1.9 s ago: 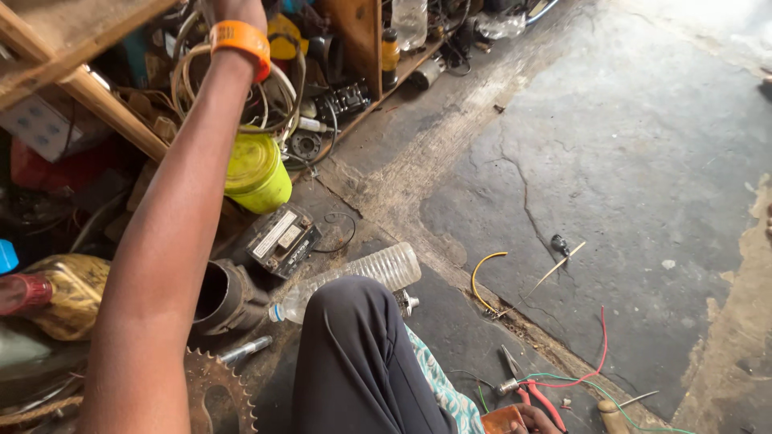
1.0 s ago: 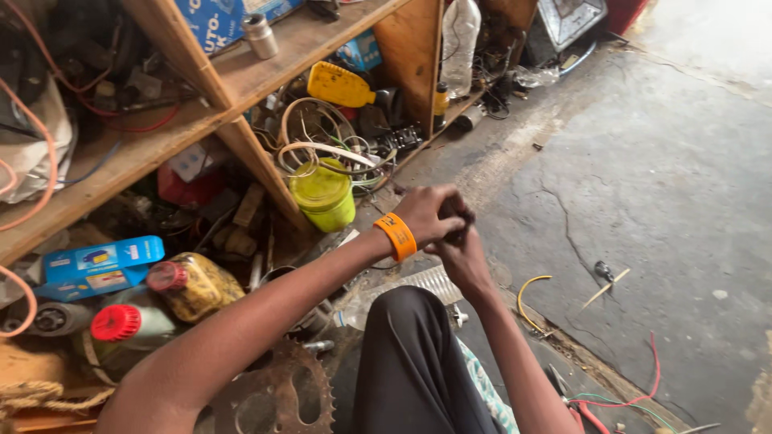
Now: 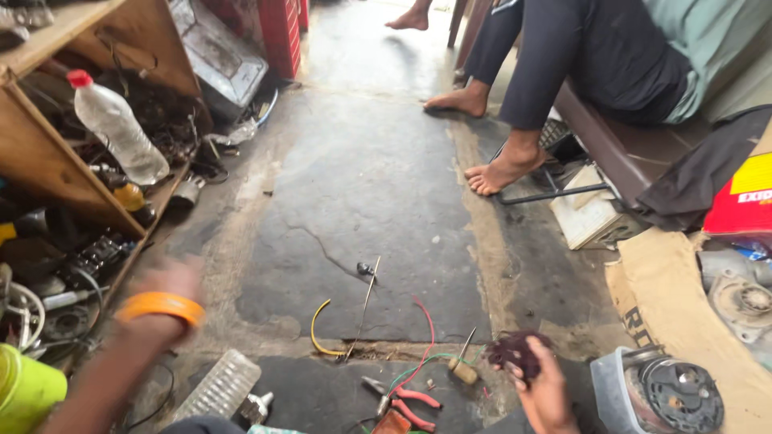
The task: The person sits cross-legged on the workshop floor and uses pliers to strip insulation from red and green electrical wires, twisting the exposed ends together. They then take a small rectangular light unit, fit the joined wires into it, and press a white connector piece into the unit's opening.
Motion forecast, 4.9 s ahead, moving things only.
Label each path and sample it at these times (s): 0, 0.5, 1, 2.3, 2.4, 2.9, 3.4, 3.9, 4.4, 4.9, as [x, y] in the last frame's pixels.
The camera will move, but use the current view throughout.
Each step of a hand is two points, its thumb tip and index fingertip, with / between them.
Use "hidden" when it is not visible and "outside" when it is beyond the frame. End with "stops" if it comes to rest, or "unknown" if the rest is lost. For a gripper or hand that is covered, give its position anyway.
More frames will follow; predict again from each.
orange rectangular light lens: [392, 423] [392, 423] [392, 423] hidden hidden [396, 372] [391, 364] [381, 368] [390, 361] [395, 363]
dark maroon rag wad: [516, 354] [414, 365] [469, 347] [459, 377] [457, 383] [418, 378] [404, 376] [430, 369] [460, 362] [463, 368]
left hand: [196, 296]/[185, 282] [419, 345]/[422, 355] [396, 355]/[400, 359] outside [393, 426]/[388, 403] [394, 364]/[386, 351] [401, 354]/[394, 341] [389, 352]/[384, 357] [371, 339]/[394, 347] [387, 350]/[398, 353]
right hand: [536, 346]/[510, 345] [395, 361]/[386, 340] [469, 352]/[468, 339] [468, 357]/[456, 354] [458, 365]/[450, 357] [407, 367]/[401, 362] [402, 375]/[390, 359] [391, 385]/[388, 371] [477, 361]/[460, 350] [403, 411]/[397, 414]

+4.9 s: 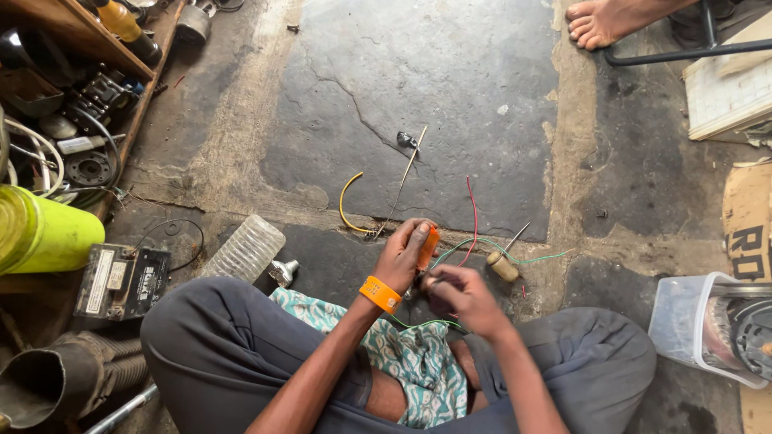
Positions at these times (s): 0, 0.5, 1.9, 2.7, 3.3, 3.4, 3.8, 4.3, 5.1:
orange rectangular light lens: [427, 246] [424, 249] [430, 258] [454, 250] [450, 244] [449, 243] [447, 239] [440, 245] [427, 258]
dark maroon rag wad: [506, 257] [509, 266] [472, 257] [519, 242] [487, 244] [505, 235] [519, 240] [459, 257] [481, 259]
left hand: [424, 227]/[435, 231] [416, 228]/[430, 236] [431, 231]/[436, 241] [460, 227]/[456, 239] [472, 231]/[447, 233] [474, 231]/[447, 230] [471, 234]/[445, 233] [446, 232]/[443, 240] [414, 226]/[438, 249]
right hand: [432, 286]/[426, 287] [524, 263]/[505, 246] [450, 255]/[452, 251] [507, 232]/[516, 217] [486, 238]/[485, 224] [505, 228]/[508, 214] [513, 225]/[514, 211] [454, 265]/[453, 247] [484, 259]/[477, 245]

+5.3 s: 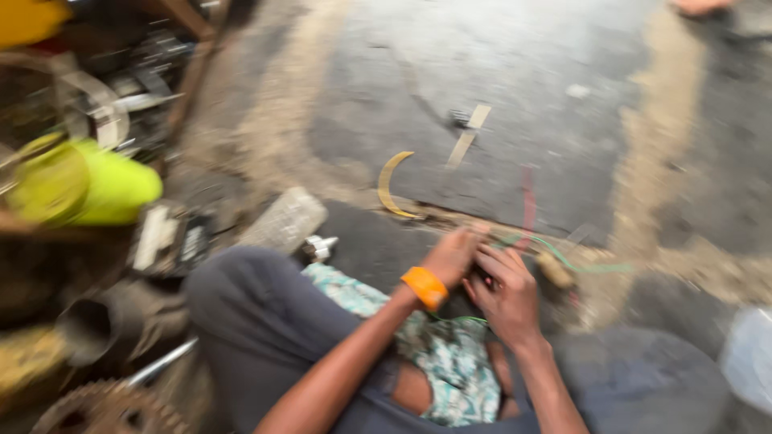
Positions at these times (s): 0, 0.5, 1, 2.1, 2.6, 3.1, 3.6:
orange rectangular light lens: hidden hidden hidden [467, 226] [454, 223] [467, 230] [434, 246]
dark maroon rag wad: [486, 275] [508, 278] [510, 264] [479, 266] [556, 267] [517, 278] [478, 290]
left hand: [482, 232]/[481, 245] [515, 249]/[513, 237] [507, 232]/[501, 219] [490, 223]/[469, 231] [459, 202]/[466, 203] [481, 210]/[484, 213] [457, 225]/[463, 222]
right hand: [480, 273]/[481, 257] [519, 260]/[514, 256] [519, 253]/[514, 239] [470, 262]/[463, 261] [578, 258]/[557, 246] unknown

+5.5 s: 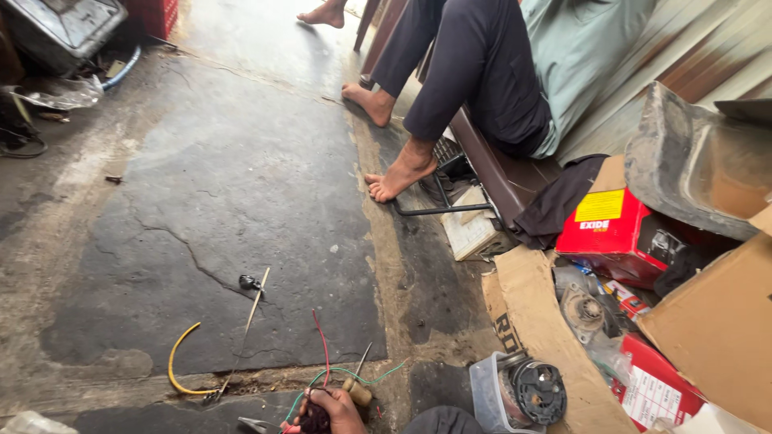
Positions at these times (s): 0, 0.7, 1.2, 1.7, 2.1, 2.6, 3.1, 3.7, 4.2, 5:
orange rectangular light lens: hidden hidden hidden hidden outside [261, 393] [277, 397] [279, 400] [282, 392] [272, 386]
dark maroon rag wad: [315, 417] [322, 419] [333, 407] [345, 385] [310, 398] [296, 412] [332, 389] [335, 402] [339, 405] [327, 395]
right hand: [314, 390]/[306, 397] [320, 387]/[313, 396] [333, 379]/[327, 384] [361, 359]/[335, 361] [316, 400]/[308, 377] [293, 412]/[293, 395] [338, 383]/[326, 374] [325, 396]/[340, 391] [343, 370]/[336, 387] [340, 387]/[339, 388]

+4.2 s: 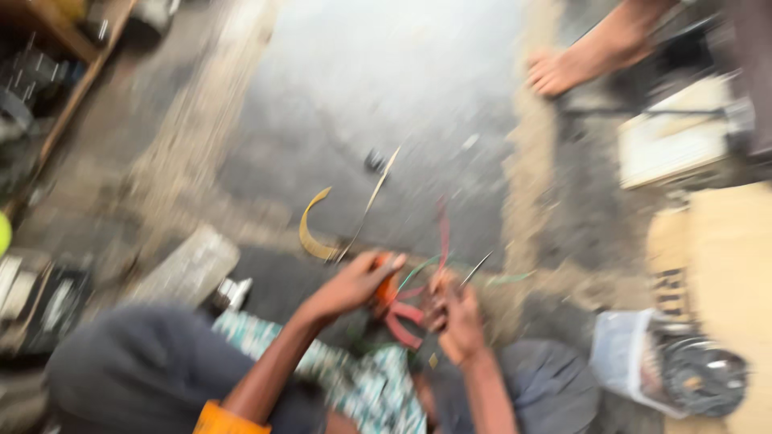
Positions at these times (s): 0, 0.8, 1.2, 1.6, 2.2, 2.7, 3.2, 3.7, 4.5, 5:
orange rectangular light lens: [386, 281] [382, 267] [380, 265] [384, 266] [390, 268] [403, 259] [402, 274] [391, 260] [394, 277] [378, 273]
dark maroon rag wad: [439, 307] [430, 292] [426, 286] [417, 279] [403, 286] [418, 281] [429, 285] [441, 289] [465, 293] hidden
left hand: [400, 259]/[393, 283] [397, 245]/[395, 252] [395, 245]/[392, 251] [403, 254]/[392, 257] [407, 262]/[387, 255] [416, 255]/[415, 251] [418, 274]/[405, 264] [403, 251]/[395, 234] [396, 250]/[401, 270] [397, 265]/[392, 283]
right hand: [450, 277]/[439, 291] [444, 288]/[443, 290] [425, 289]/[430, 271] [416, 283]/[413, 264] [395, 278]/[395, 268] [424, 280]/[414, 257] [400, 290]/[393, 277] [452, 285]/[440, 268] [471, 301]/[452, 287] [389, 292]/[383, 278]

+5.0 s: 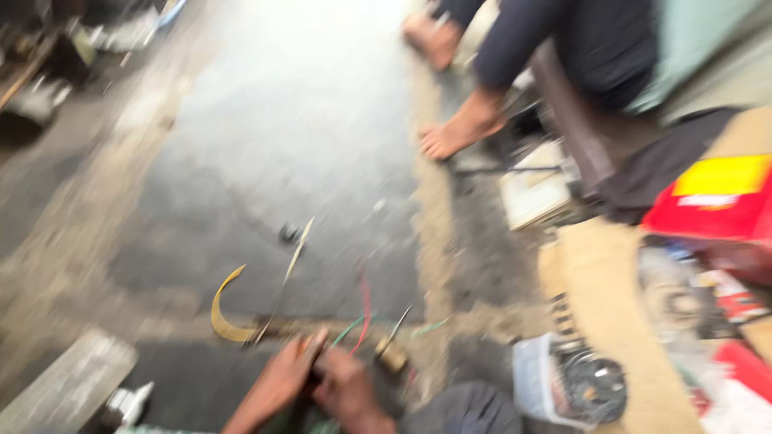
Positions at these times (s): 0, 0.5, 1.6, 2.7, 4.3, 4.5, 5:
orange rectangular light lens: [303, 350] hidden [300, 331] [304, 327] [332, 409] [348, 426] hidden
dark maroon rag wad: hidden hidden [331, 357] [331, 361] [370, 353] [375, 364] [373, 367]
left hand: [321, 337]/[319, 358] [317, 310]/[316, 319] [318, 319]/[304, 354] [315, 319]/[293, 324] [284, 340]/[360, 400] [304, 356]/[373, 420] [314, 401]/outside
right hand: [315, 368]/[307, 354] [317, 361]/[307, 345] [318, 356]/[310, 341] [320, 368]/[317, 352] [375, 338]/[372, 361] [383, 333]/[377, 355] [383, 334]/[369, 354]

